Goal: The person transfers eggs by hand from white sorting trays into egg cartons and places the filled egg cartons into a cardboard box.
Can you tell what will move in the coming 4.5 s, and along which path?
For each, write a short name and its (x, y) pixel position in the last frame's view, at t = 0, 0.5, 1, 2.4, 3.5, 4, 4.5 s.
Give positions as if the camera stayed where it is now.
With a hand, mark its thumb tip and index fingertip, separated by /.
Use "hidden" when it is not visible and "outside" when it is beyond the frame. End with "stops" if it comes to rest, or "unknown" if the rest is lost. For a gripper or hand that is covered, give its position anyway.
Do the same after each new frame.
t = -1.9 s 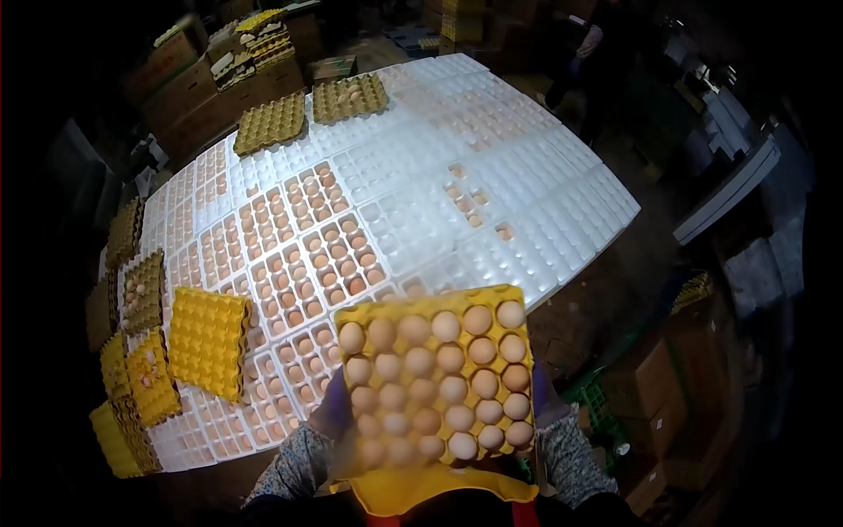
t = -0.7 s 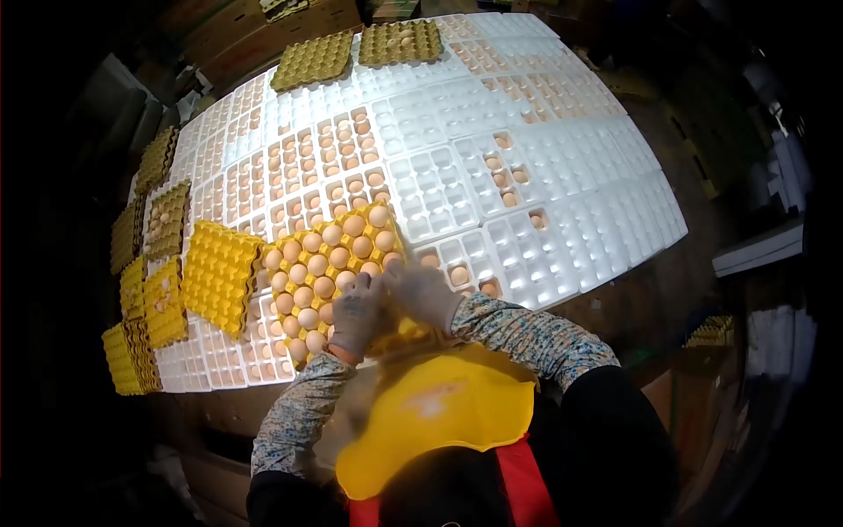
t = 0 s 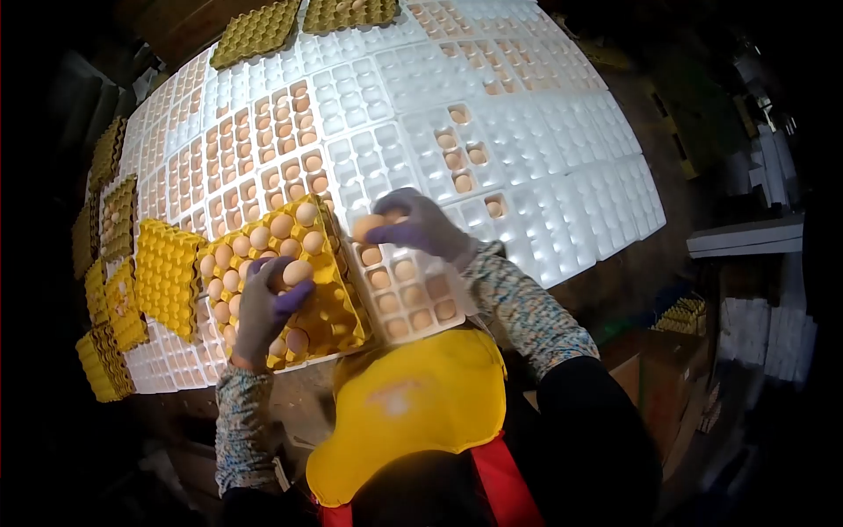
brown eggs: (373, 227) (433, 203) (415, 200) hidden hidden hidden hidden
brown eggs: (295, 273) (394, 243) (380, 207) hidden hidden hidden hidden
left hand: (315, 288)/(302, 266) (410, 248)/(382, 233) (388, 208)/(381, 192) (273, 226)/(272, 214) (350, 189)/(357, 167) (230, 209)/(228, 199) (237, 339)/(237, 330)
right hand: (371, 249)/(378, 221) (421, 203)/(415, 194) (425, 257)/(420, 242) (293, 222)/(286, 195) (355, 154)/(348, 142) (313, 192)/(310, 178) (305, 367)/(287, 350)

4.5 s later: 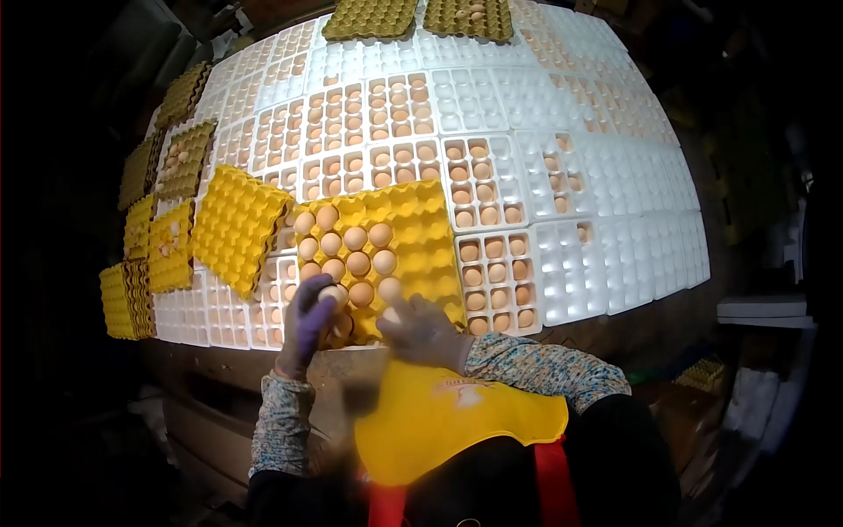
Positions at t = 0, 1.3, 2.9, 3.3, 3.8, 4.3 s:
brown eggs: (332, 298) (488, 158) hidden hidden hidden hidden
left hand: (340, 303)/(339, 293) (493, 171)/(479, 151) (361, 316)/(349, 281) (324, 350)/(320, 319) (293, 312)/(291, 292) (307, 286)/(304, 268)
right hand: (400, 345)/(386, 325) (506, 176)/(498, 162) (382, 329)/(383, 295) (343, 350)/(331, 321) (333, 306)/(333, 288) (324, 271)/(326, 254)

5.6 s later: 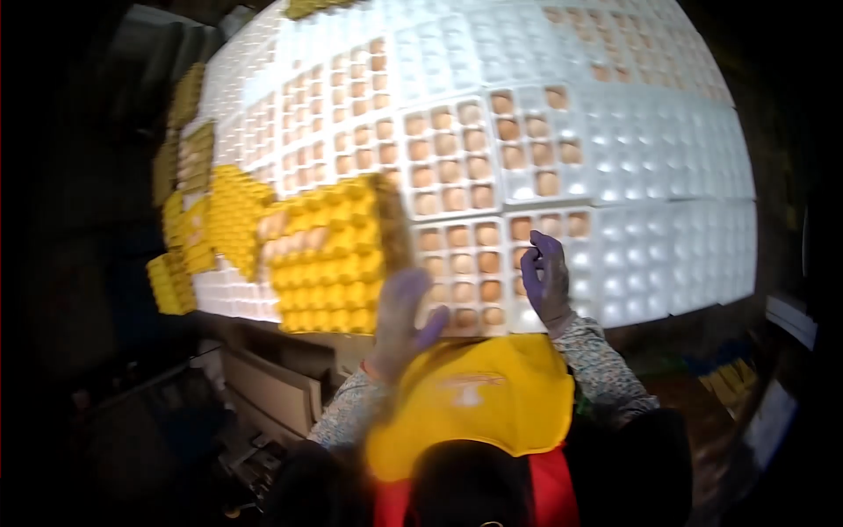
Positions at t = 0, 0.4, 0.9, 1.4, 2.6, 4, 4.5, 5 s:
yellow egg tray: (323, 256) (323, 256) (323, 256) (323, 256) (323, 256) (233, 206) (236, 216) (236, 216)
brown egg: hidden (261, 228) (259, 229) (246, 228) (524, 162) hidden hidden hidden
left hand: (427, 303)/(413, 274) (270, 263)/(266, 245) (266, 253)/(261, 233) (250, 241)/(247, 226) (544, 188)/(535, 160) (246, 247)/(239, 232) (338, 330)/(332, 314) (357, 341)/(353, 321)
right hand: (512, 262)/(514, 241) (306, 242)/(299, 226) (275, 237)/(275, 226) (277, 235)/(295, 208) (579, 283)/(588, 261) (387, 343)/(386, 321) (367, 320)/(364, 298) (364, 276)/(360, 263)

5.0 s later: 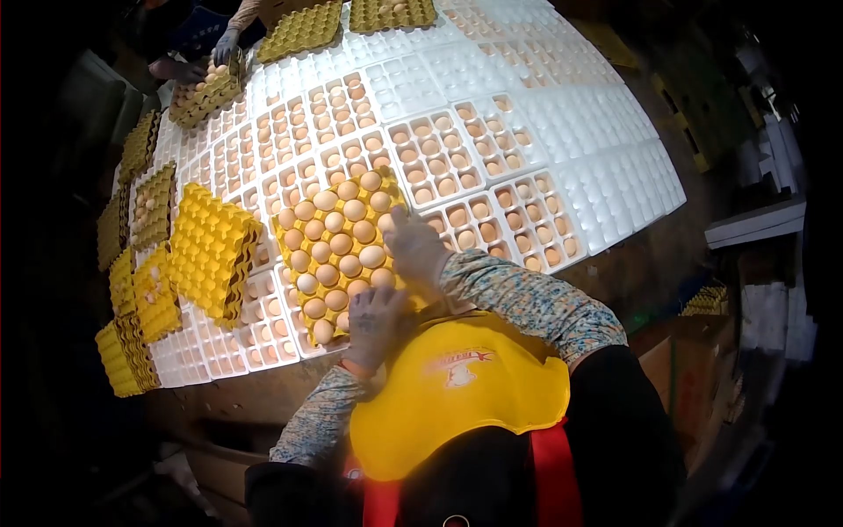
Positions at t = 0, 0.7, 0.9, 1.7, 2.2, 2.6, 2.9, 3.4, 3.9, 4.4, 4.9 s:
brown eggs: (389, 224) (554, 154) (533, 145) hidden hidden hidden hidden hidden hidden hidden hidden
brown eggs: hidden (350, 237) (352, 247) (473, 94) hidden hidden hidden hidden hidden hidden hidden
brown eggs: hidden hidden hidden hidden hidden hidden (388, 188) (366, 179) (375, 149) (410, 80) hidden
brown eggs: hidden hidden hidden hidden hidden hidden (352, 243) (351, 218) (345, 182) (387, 97) hidden
left hand: (407, 315)/(400, 291) (367, 260)/(353, 247) (375, 263)/(365, 243) (477, 99)/(461, 93) (489, 95)/(475, 81) (378, 264)/(367, 242) (350, 253)/(338, 233) (366, 234)/(357, 223) (358, 212)/(349, 192) (390, 112)/(395, 101) (384, 95)/(379, 93)
right hand: (399, 246)/(391, 237) (549, 145)/(549, 146) (532, 151)/(533, 138) (508, 104)/(509, 91) (506, 112)/(506, 102) (384, 238)/(370, 230) (394, 184)/(385, 180) (374, 191)/(365, 179) (381, 154)/(383, 139) (409, 75)/(402, 70) (425, 101)/(417, 98)

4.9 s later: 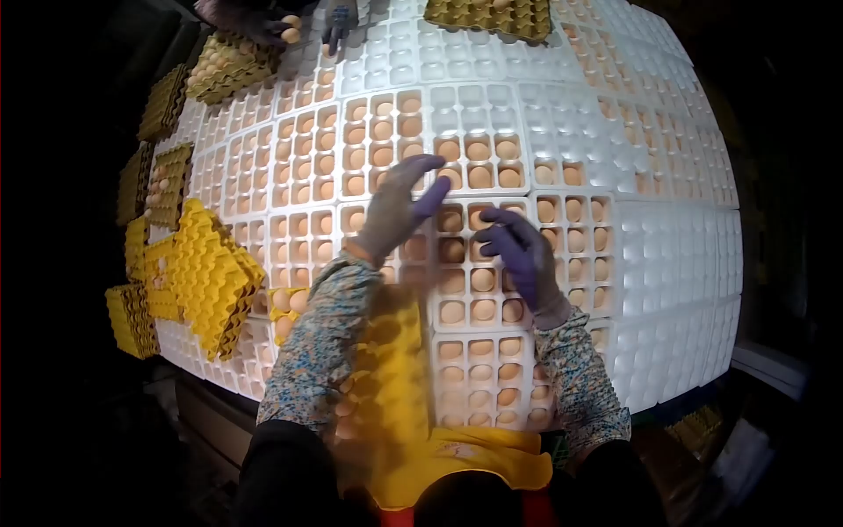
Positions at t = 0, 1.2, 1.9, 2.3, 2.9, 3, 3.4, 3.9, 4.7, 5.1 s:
brown eggs: hidden (337, 389) (537, 268) hidden hidden hidden hidden hidden hidden hidden
brown eggs: hidden (297, 425) (295, 397) (448, 97) hidden hidden hidden hidden hidden hidden
brown eggs: hidden hidden hidden hidden hidden hidden hidden (319, 343) (326, 323) (575, 128)
brown eggs: hidden hidden hidden hidden hidden hidden hidden (284, 363) (286, 353) (543, 129)
left hand: (435, 184)/(430, 168) (297, 429)/(288, 420) (315, 417)/(302, 391) (439, 134)/(450, 111) (472, 137)/(466, 121) (339, 177)/(344, 170) (297, 408)/(291, 393) (311, 397)/(299, 378) (303, 376)/(292, 347) (531, 161)/(540, 131)
right hand: (490, 233)/(481, 213) (344, 413)/(338, 406) (543, 250)/(523, 237) (480, 113)/(470, 98) (539, 139)/(532, 123) (458, 217)/(450, 204) (334, 397)/(325, 387) (324, 372)/(326, 363) (335, 342)/(338, 312) (574, 150)/(570, 131)

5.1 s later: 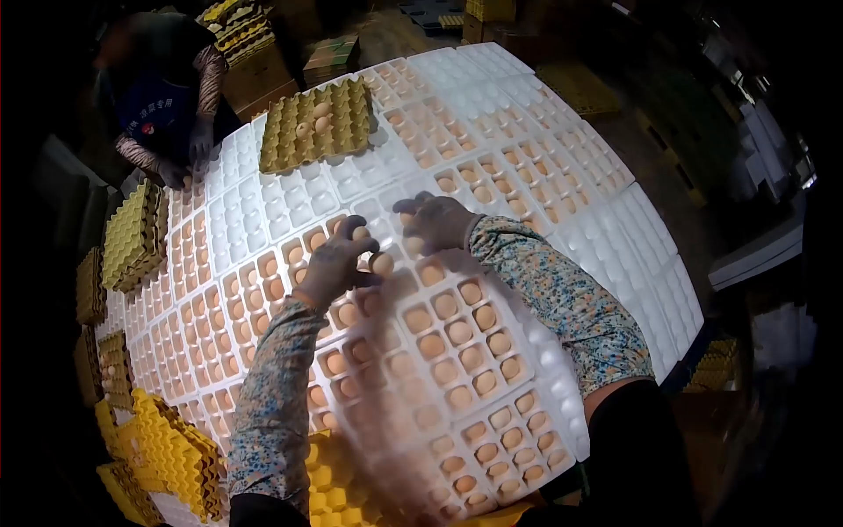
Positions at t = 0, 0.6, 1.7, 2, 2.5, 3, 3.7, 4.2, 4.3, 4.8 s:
yellow egg tray: (340, 485) (340, 485) (340, 485) (340, 485) (340, 485) (340, 485) (340, 485) (340, 485) (340, 485) (309, 494)
brown eggs: hidden hidden (266, 522) (229, 508) (226, 493) (299, 496) (444, 184) hidden hidden hidden
left hand: (373, 289)/(370, 257) (334, 272)/(322, 251) (274, 523)/(256, 518) (232, 507)/(231, 501) (227, 500)/(231, 493) (296, 492)/(301, 468) (452, 188)/(448, 179) (367, 398)/(356, 377) (309, 491)/(293, 478) (337, 523)/(301, 512)
right hand: (418, 252)/(409, 234) (384, 192)/(380, 178) (254, 490)/(250, 474) (262, 500)/(252, 487) (242, 467)/(235, 453) (446, 256)/(435, 232) (491, 200)/(492, 178) (452, 221)/(446, 216) (451, 227)/(443, 224) (236, 478)/(220, 463)

